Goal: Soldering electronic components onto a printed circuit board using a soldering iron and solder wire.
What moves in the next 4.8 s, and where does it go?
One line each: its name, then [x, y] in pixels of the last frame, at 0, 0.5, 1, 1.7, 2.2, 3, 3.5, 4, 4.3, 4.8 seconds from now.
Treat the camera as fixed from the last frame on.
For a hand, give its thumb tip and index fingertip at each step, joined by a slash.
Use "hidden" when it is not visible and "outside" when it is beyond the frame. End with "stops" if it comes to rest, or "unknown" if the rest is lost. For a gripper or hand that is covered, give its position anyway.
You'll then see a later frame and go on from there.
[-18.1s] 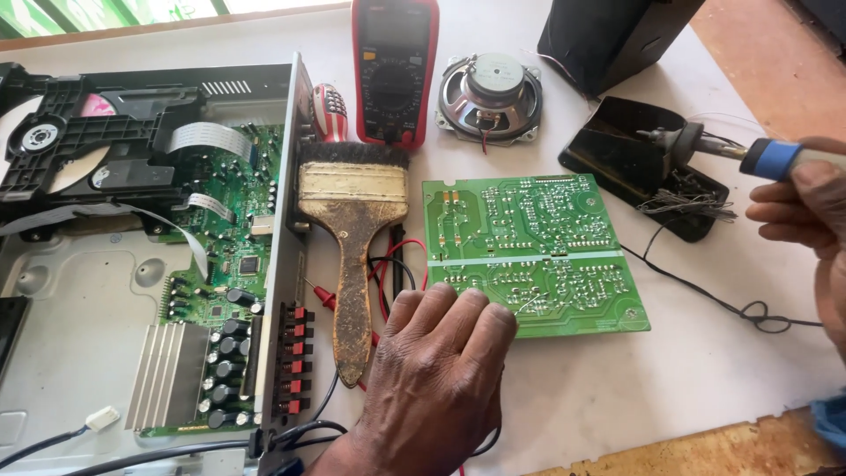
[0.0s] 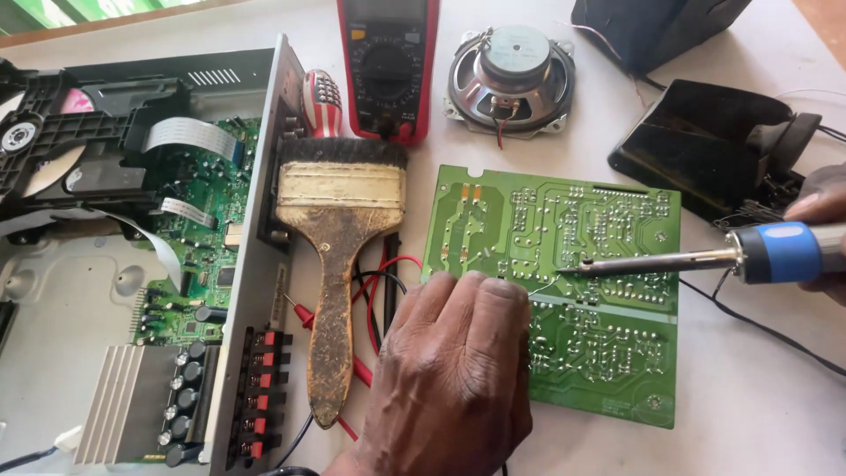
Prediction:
blue and grey soldering iron: [753, 254] [755, 240] [756, 224] [708, 164] [739, 198] [657, 206] [696, 127] [760, 78] [730, 160] [734, 160]
thin piece of solder wire: [539, 287] [538, 279] [547, 287] [554, 289] [559, 298] [534, 280] [507, 255] [516, 259] stops
left hand: [508, 308]/[507, 339] [510, 300]/[509, 323] [519, 304]/[518, 327] [522, 292]/[526, 320] [532, 303]/[534, 302] [519, 294]/[511, 309] [503, 269]/[498, 288] [507, 270]/[504, 296] [493, 272]/[491, 310] [492, 275]/[488, 315]

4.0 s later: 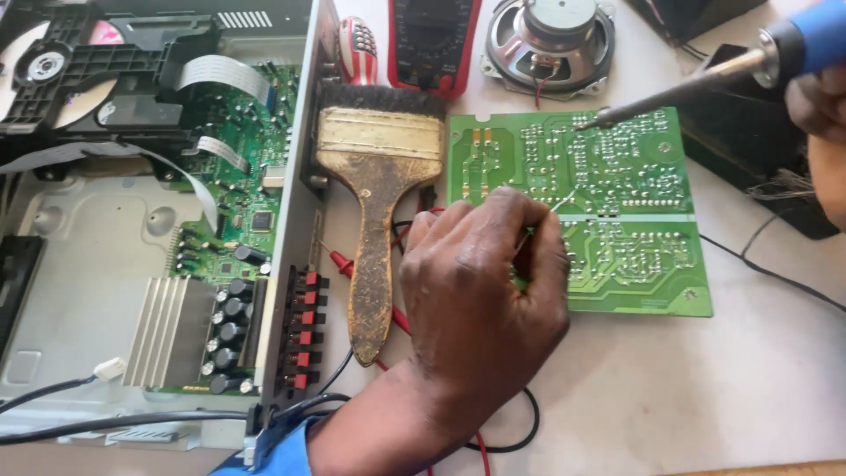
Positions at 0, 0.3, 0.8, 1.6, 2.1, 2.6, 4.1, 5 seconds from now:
blue and grey soldering iron: [787, 50] [753, 129] [757, 130] [750, 134] [755, 137] [741, 146] [745, 145] [734, 145]
thin piece of solder wire: [555, 206] [548, 209] [554, 209] [556, 212] [557, 215] [561, 217] [556, 214] [539, 195]
left hand: [545, 218]/[541, 243] [530, 220]/[527, 256] [529, 223]/[524, 261] [531, 224]/[522, 266] [532, 222]/[522, 266] [539, 225]/[531, 261] [540, 227]/[543, 247] [521, 204]/[523, 210]
right hand: outside/[827, 73] [821, 83]/[779, 104] [811, 104]/[786, 100] [804, 116]/[776, 108] [786, 123]/[781, 111] [831, 85]/[801, 114] outside/[782, 119] outside/[786, 115]

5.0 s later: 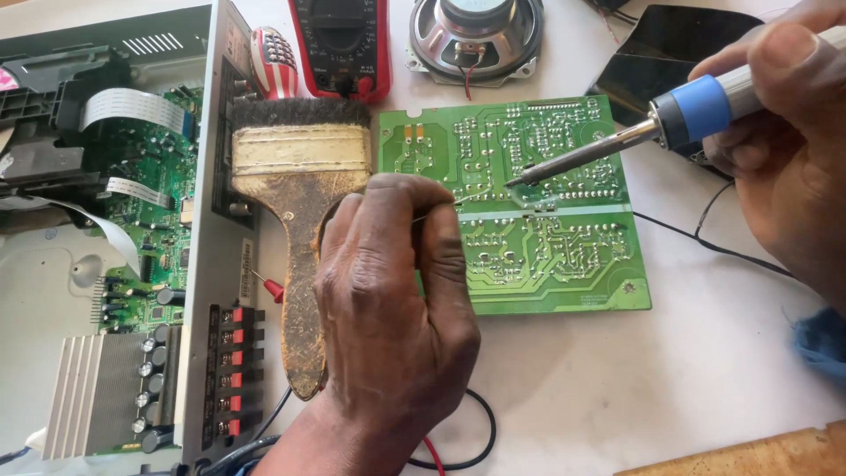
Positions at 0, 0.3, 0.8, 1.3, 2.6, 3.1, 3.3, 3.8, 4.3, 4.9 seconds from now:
blue and grey soldering iron: [677, 118] [663, 110] [659, 106] [652, 100] [639, 114] [640, 112] [638, 111] [638, 111] [647, 116] [627, 118]
thin piece of solder wire: [460, 200] [437, 197] [448, 184] [445, 167] [433, 182] [437, 186] [436, 184] [434, 182] [436, 199] [445, 204]
left hand: [440, 213]/[448, 217] [436, 210]/[428, 232] [416, 206]/[433, 182] [413, 194]/[423, 192] [415, 199]/[412, 217] [418, 202]/[415, 214] [419, 198]/[414, 214] [419, 197]/[414, 212] [425, 216]/[413, 230] [432, 216]/[424, 231]
right hand: [779, 36]/[727, 80] [782, 30]/[708, 69] [762, 34]/[713, 74] [759, 36]/[705, 66] [730, 61]/[686, 81] [727, 47]/[683, 81] [731, 49]/[685, 80] [725, 51]/[682, 84] [729, 62]/[685, 83] [733, 48]/[669, 89]

